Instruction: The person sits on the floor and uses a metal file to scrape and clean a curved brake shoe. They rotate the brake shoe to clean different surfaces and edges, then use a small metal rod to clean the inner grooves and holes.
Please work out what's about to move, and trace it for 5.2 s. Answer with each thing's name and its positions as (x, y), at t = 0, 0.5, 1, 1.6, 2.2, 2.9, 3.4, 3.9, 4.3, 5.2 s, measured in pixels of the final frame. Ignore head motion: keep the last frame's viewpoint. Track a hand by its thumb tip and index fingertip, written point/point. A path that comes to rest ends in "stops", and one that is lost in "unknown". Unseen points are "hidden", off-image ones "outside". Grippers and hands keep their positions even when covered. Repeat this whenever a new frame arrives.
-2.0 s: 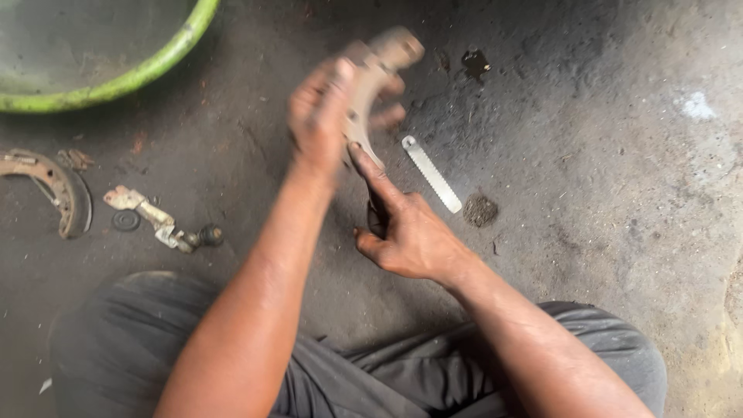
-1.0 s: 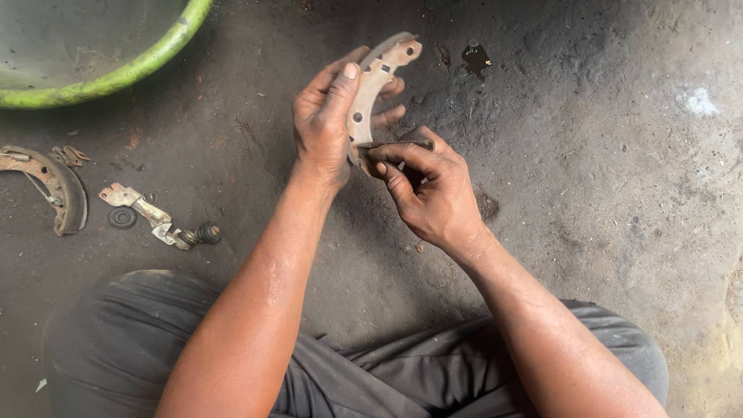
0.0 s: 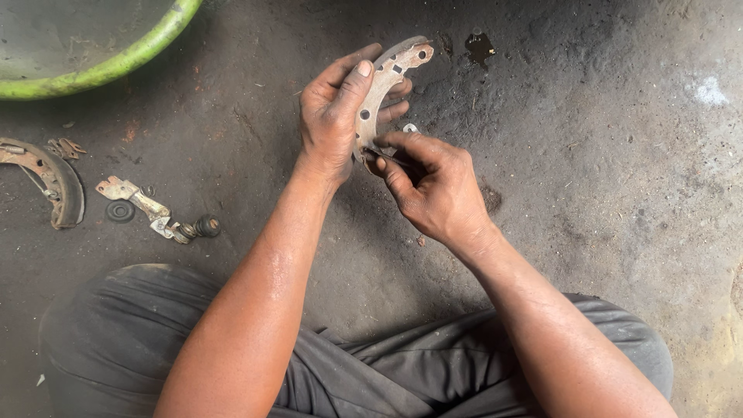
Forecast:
curved metal brake shoe: (376, 94) (372, 92) (386, 100) (394, 98) (380, 99) (396, 100) (387, 91) (387, 94) (375, 87) (378, 84)
left hand: (365, 68)/(379, 49) (359, 67)/(373, 47) (368, 70)/(380, 43) (364, 64)/(364, 30) (374, 72)/(365, 32) (374, 66)/(365, 23) (379, 68)/(364, 21) (374, 65)/(356, 21) (366, 68)/(351, 27) (360, 57)/(346, 8)
right hand: (382, 168)/(380, 146) (379, 172)/(378, 151) (373, 164)/(376, 160) (379, 155)/(381, 153) (381, 163)/(386, 170) (380, 156)/(384, 145) (384, 157)/(387, 151) (385, 153)/(388, 142) (382, 151)/(384, 146) (382, 152)/(384, 148)

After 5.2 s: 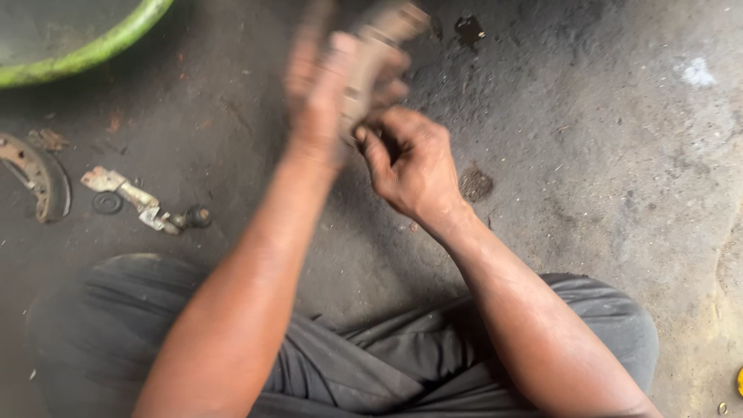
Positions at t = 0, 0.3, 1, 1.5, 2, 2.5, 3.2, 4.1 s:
curved metal brake shoe: (365, 70) (347, 62) (370, 81) (338, 58) (373, 71) (330, 48) (342, 55) (357, 71)
thin dark metal file with pale tip: (381, 135) (383, 143) (389, 155) (462, 105) (388, 145) (419, 157) (364, 160) (378, 159)
left hand: (345, 42)/outside (345, 37)/outside (357, 57)/(339, 14) (313, 25)/outside (348, 37)/(339, 1) (310, 11)/outside (324, 21)/outside (353, 40)/(336, 8)
right hand: (370, 139)/(372, 135) (369, 147)/(373, 142) (370, 148)/(370, 144) (425, 120)/(429, 113) (374, 150)/(377, 145) (394, 160)/(390, 150) (373, 156)/(374, 149) (371, 142)/(376, 132)

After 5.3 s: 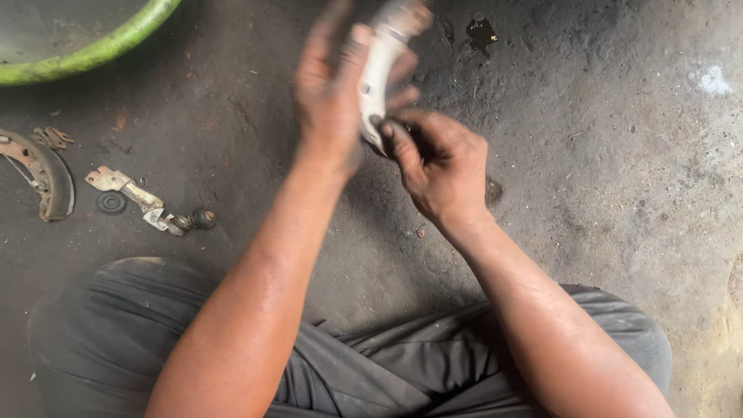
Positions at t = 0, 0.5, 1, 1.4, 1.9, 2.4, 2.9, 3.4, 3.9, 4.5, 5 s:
curved metal brake shoe: (378, 69) (382, 70) (373, 64) (365, 64) (399, 79) (392, 74) (377, 76) (354, 66) (366, 58) (403, 98) (413, 97)
thin dark metal file with pale tip: (404, 131) (398, 130) (409, 139) (390, 159) (402, 155) (404, 148) (393, 166) (380, 186) (424, 146) (411, 149) (435, 123)
left hand: (362, 41)/(349, 1) (366, 30)/outside (351, 36)/outside (340, 37)/outside (380, 47)/outside (371, 39)/outside (357, 41)/outside (336, 25)/outside (343, 25)/outside (396, 83)/(393, 49) (404, 87)/(410, 60)
right hand: (395, 135)/(401, 129) (394, 139)/(413, 144) (400, 129)/(409, 123) (380, 152)/(376, 129) (393, 157)/(395, 150) (391, 153)/(387, 138) (384, 166)/(378, 144) (383, 193)/(373, 173) (421, 156)/(416, 131) (405, 136)/(403, 131) (417, 113)/(416, 117)

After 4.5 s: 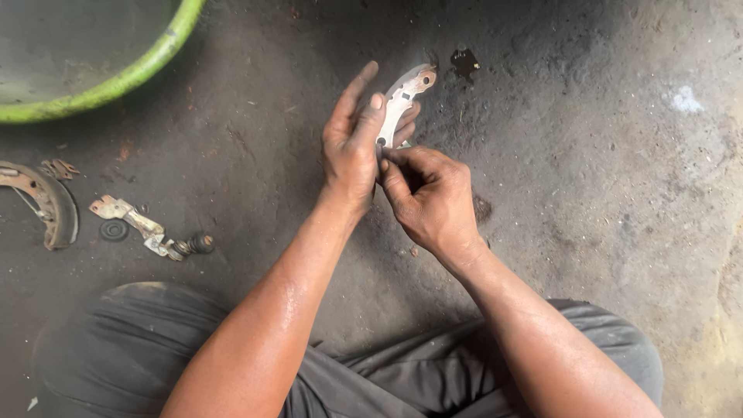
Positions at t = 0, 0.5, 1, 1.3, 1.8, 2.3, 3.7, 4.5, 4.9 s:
curved metal brake shoe: (392, 118) (403, 118) (412, 120) (416, 121) (381, 116) (400, 117) (428, 149) (399, 157) (407, 155)
thin dark metal file with pale tip: (402, 166) (423, 141) (427, 128) (435, 129) (396, 163) (415, 144) (484, 108) (420, 121) (425, 139)
left hand: (385, 105)/(382, 73) (393, 109)/(398, 83) (392, 114)/(405, 96) (399, 115)/(410, 96) (378, 106)/(390, 90) (386, 108)/(400, 91) (423, 137)/(425, 101) (392, 115)/(397, 115) (400, 123)/(406, 115)
right hand: (396, 155)/(394, 150) (406, 132)/(406, 136) (413, 135)/(413, 136) (419, 131)/(418, 134) (386, 164)/(387, 163) (405, 151)/(405, 151) (502, 98)/(492, 97) (422, 122)/(427, 111) (418, 128)/(421, 128)

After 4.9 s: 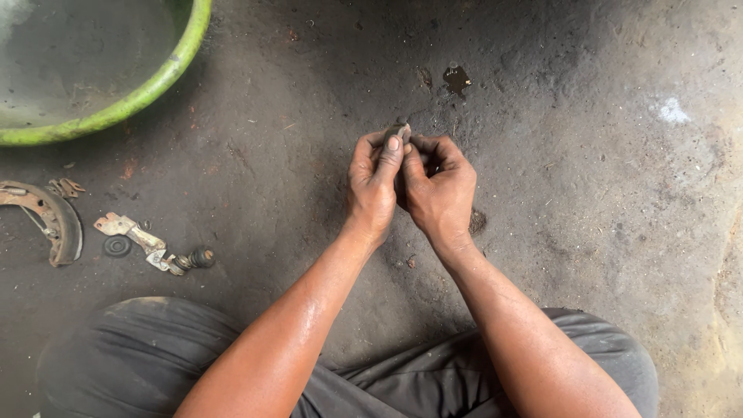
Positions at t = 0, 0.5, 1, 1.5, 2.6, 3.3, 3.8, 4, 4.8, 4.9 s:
curved metal brake shoe: (401, 172) (413, 191) (405, 177) (397, 170) (402, 183) (395, 169) (402, 181) (412, 187) (382, 173) (382, 173)
thin dark metal file with pale tip: (418, 156) (432, 135) (423, 142) (418, 147) (428, 138) (414, 166) (430, 159) (435, 132) (463, 120) (446, 130)
left hand: (392, 142)/(398, 133) (406, 150)/(413, 143) (401, 145)/(405, 139) (402, 144)/(409, 136) (396, 142)/(404, 134) (398, 142)/(407, 133) (406, 149)/(410, 137) (408, 152)/(414, 142) (380, 126)/(402, 122) (377, 122)/(397, 118)
right hand: (410, 145)/(414, 146) (433, 132)/(434, 132) (419, 144)/(420, 144) (420, 136)/(426, 134) (415, 144)/(420, 142) (413, 146)/(418, 145) (423, 140)/(429, 141) (428, 136)/(431, 139) (471, 113)/(473, 101) (451, 119)/(454, 100)

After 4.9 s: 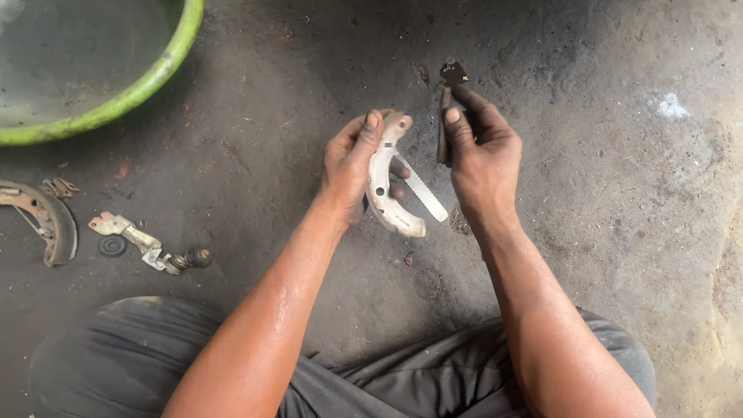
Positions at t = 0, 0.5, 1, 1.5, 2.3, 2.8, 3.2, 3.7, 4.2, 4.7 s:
curved metal brake shoe: (380, 170) (374, 171) (377, 177) (370, 174) (365, 173) (361, 172) (365, 178) (363, 173) (367, 183) (369, 183)
thin dark metal file with pale tip: (445, 125) (453, 122) (462, 126) (470, 126) (436, 129) (461, 126) (449, 130) (458, 124) (434, 138) (416, 148)
right hand: (449, 115)/(453, 95) (449, 132)/(445, 111) (445, 131)/(434, 131) (450, 133)/(434, 131) (436, 154)/(413, 141) (446, 140)/(423, 129) (436, 144)/(415, 140) (447, 139)/(428, 126) (429, 153)/(405, 141) (426, 160)/(403, 145)

